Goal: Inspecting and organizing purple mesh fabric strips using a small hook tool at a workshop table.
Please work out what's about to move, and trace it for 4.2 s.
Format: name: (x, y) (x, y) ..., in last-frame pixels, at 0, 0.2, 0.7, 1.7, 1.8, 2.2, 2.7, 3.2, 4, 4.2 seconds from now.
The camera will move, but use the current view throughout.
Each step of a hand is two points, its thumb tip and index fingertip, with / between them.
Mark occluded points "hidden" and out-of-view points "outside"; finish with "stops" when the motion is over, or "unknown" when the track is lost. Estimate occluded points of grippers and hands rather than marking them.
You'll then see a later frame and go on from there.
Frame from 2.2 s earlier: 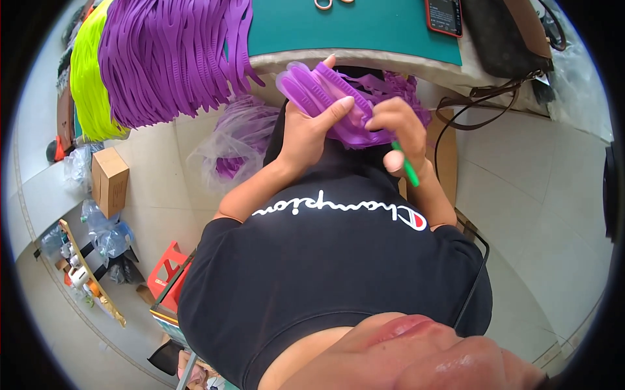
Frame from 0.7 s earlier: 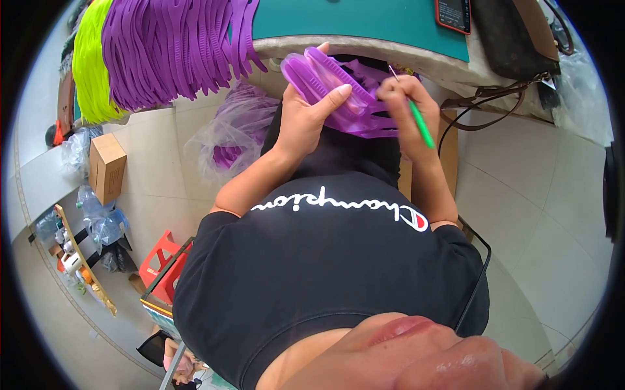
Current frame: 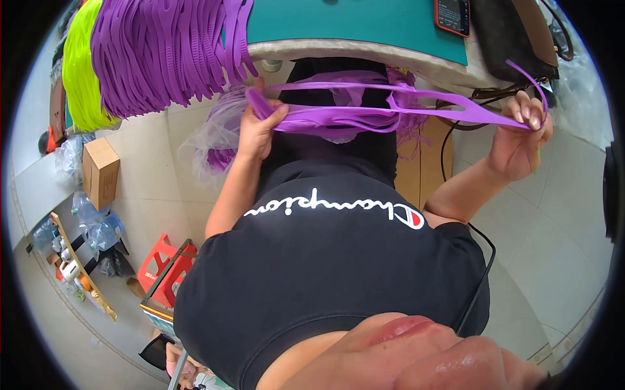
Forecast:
green-handled hook tool: (472, 124) (494, 123) (374, 62) (527, 176) (529, 178) (431, 120) (397, 119) (391, 118) (462, 127) (476, 134)
purple mesh sheet of strips: (337, 117) (327, 111) (320, 107) (332, 128) (328, 127) (326, 110) (327, 106) stops
purple slotted strap: (439, 104) (375, 96) hidden hidden hidden hidden hidden hidden hidden hidden
left hand: (287, 108)/(267, 84) (273, 107)/(270, 91) (303, 93)/(312, 83) (195, 119)/(201, 112) (203, 116)/(209, 109) (230, 106)/(238, 100) (211, 105)/(220, 98) (205, 107)/(212, 97) (230, 106)/(238, 102) (270, 107)/(237, 93)
right hand: (537, 132)/(539, 143) (461, 90)/(478, 105) (317, 51)/(354, 54) (541, 145)/(541, 147) (542, 149)/(542, 151) (417, 89)/(420, 93) (395, 94)/(400, 99) (386, 92)/(392, 98) (468, 98)/(471, 114) (482, 101)/(481, 122)

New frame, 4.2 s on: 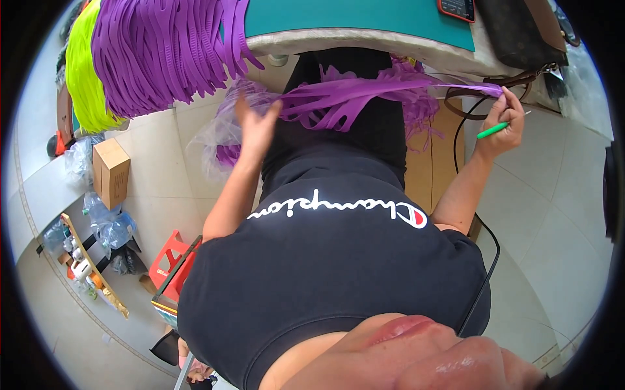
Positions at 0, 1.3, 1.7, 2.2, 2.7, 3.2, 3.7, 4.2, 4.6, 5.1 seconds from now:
green-handled hook tool: (496, 129) (469, 104) (451, 128) (430, 114) (424, 119) (449, 104) (451, 108) (415, 122) (547, 21) hidden
purple mesh sheet of strips: (340, 99) (363, 94) (354, 106) (365, 83) (366, 80) (358, 90) stops
purple slotted strap: hidden hidden hidden (362, 84) (362, 83) (343, 115) (186, 159) (349, 92) (378, 0) outside
left hand: (278, 103)/(243, 90) (327, 142)/(334, 146) (346, 90)/(350, 87) (362, 91)/(364, 81) (364, 91)/(363, 80) (326, 127)/(331, 114) (127, 187)/(131, 161) (337, 111)/(343, 95) (329, 118)/(339, 112) (301, 115)/(319, 102)
right hand: (501, 93)/(501, 116) (445, 71)/(450, 73) (415, 100)/(418, 95) (392, 99)/(393, 96) (390, 97)/(391, 96) (419, 86)/(420, 89) (424, 94)/(425, 95) (349, 89)/(381, 94) unknown

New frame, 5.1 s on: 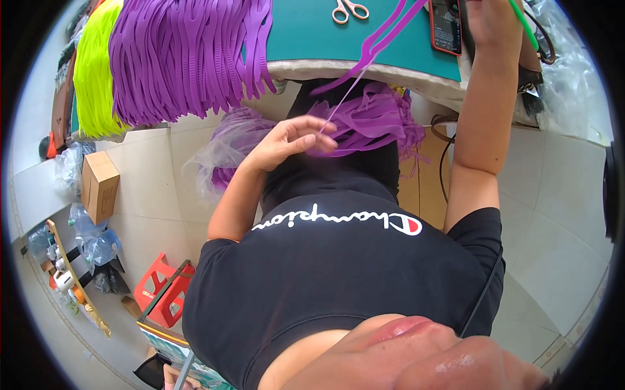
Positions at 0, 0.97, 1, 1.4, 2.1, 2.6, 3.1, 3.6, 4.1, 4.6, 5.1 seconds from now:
green-handled hook tool: (520, 19) (336, 12) (337, 9) (377, 38) (380, 146) (374, 148) (373, 151) (381, 147) (364, 16) outside outside
small pink scissors: (345, 7) (345, 4) (345, 4) (361, 27) (355, 147) (348, 147) (347, 149) (354, 140) (346, 19) outside outside
purple slotted strap: (393, 23) (289, 111) (289, 110) (302, 90) (300, 105) (298, 106) (301, 107) (301, 108) (317, 107) (198, 1) (212, 20)
left hand: (316, 136)/(329, 127) (304, 136)/(311, 82) (305, 136)/(311, 81) (333, 109)/(313, 59) (325, 115)/(305, 83) (326, 116)/(308, 85) (330, 124)/(313, 85) (330, 127)/(314, 85) (331, 156)/(346, 131) (207, 65)/(205, 46) (224, 121)/(216, 108)
right hand: outside (344, 4)/outside (345, 3)/outside (366, 43)/(371, 32) (349, 167)/(344, 163) (340, 168)/(338, 159) (339, 171)/(338, 157) (345, 162)/(343, 152) (339, 24)/(325, 36) unknown

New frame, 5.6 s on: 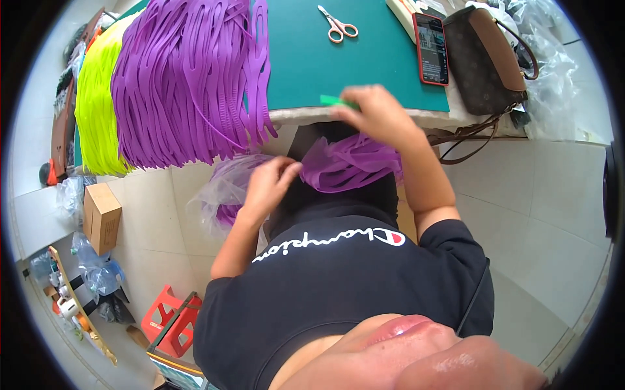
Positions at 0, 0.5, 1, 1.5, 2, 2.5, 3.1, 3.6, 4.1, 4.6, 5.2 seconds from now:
green-handled hook tool: (340, 101) (395, 147) (432, 149) (435, 126) (408, 146) (402, 164) (508, 182) (418, 160) (382, 185) (372, 178) (397, 159)
purple mesh sheet of strips: (350, 163) (342, 168) (369, 168) (358, 149) (345, 148) (349, 146) (390, 161) (343, 149) (323, 151) (321, 152) (326, 154)
left hand: (289, 163)/(285, 159) (308, 162)/(316, 152) (322, 152)/(363, 160) (354, 152)/(354, 136) (355, 142)/(351, 130) (351, 149)/(349, 145) (339, 186)/(345, 178) (331, 133)/(339, 117) (333, 139)/(323, 118) (330, 138)/(323, 132) (323, 153)/(303, 121)
right hand: (335, 112)/(348, 102) (380, 155)/(388, 152) (393, 163)/(390, 144) (428, 131)/(411, 140) (385, 141)/(379, 136) (383, 140)/(383, 133) (493, 151)/(489, 145) (395, 146)/(390, 141) (352, 163)/(356, 155) (350, 159)/(352, 153) (363, 160)/(382, 154)

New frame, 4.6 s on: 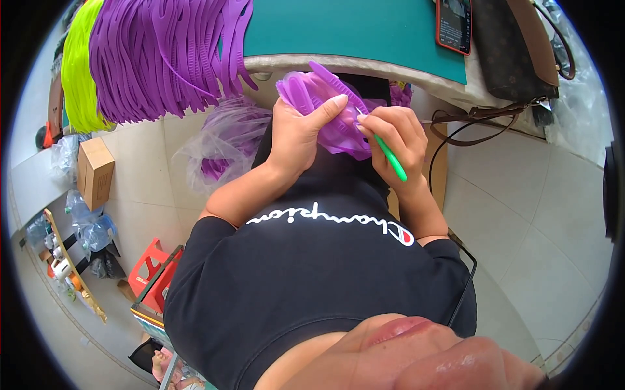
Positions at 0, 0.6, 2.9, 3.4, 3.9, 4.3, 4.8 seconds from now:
green-handled hook tool: (387, 153) (423, 137) hidden (397, 7) (439, 121) (432, 116) (469, 127)
purple mesh sheet of strips: (327, 112) (335, 114) (346, 115) stops
purple slotted strap: hidden (356, 123) (434, 40) (374, 100) (359, 80) (354, 80) (375, 97)
left hand: (341, 96)/(334, 87) (330, 113)/(310, 72) (401, 99)/(382, 76) (405, 148)/(414, 132) (372, 104)/(368, 71) (368, 103)/(363, 70) (363, 146)/(372, 107)
right hand: (363, 125)/(367, 119) (380, 129)/(405, 126) unknown

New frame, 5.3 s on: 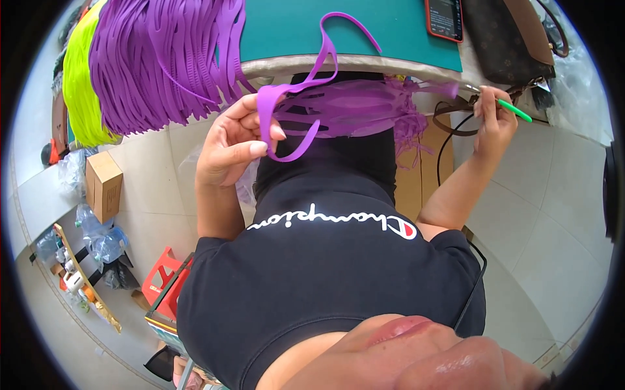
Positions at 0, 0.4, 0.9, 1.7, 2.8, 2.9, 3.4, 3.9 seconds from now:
green-handled hook tool: (509, 107) (367, 44) outside outside hidden hidden hidden hidden
purple slotted strap: (278, 93) (295, 86) outside hidden hidden hidden hidden hidden
left hand: (256, 151)/(275, 97) (263, 141)/(279, 99) (236, 96)/(235, 64) (292, 163)/(293, 160) (250, 92)/(212, 56) (231, 85)/(194, 57) outside unknown
right hand: (490, 90)/(484, 86) (359, 26)/(364, 21) unknown

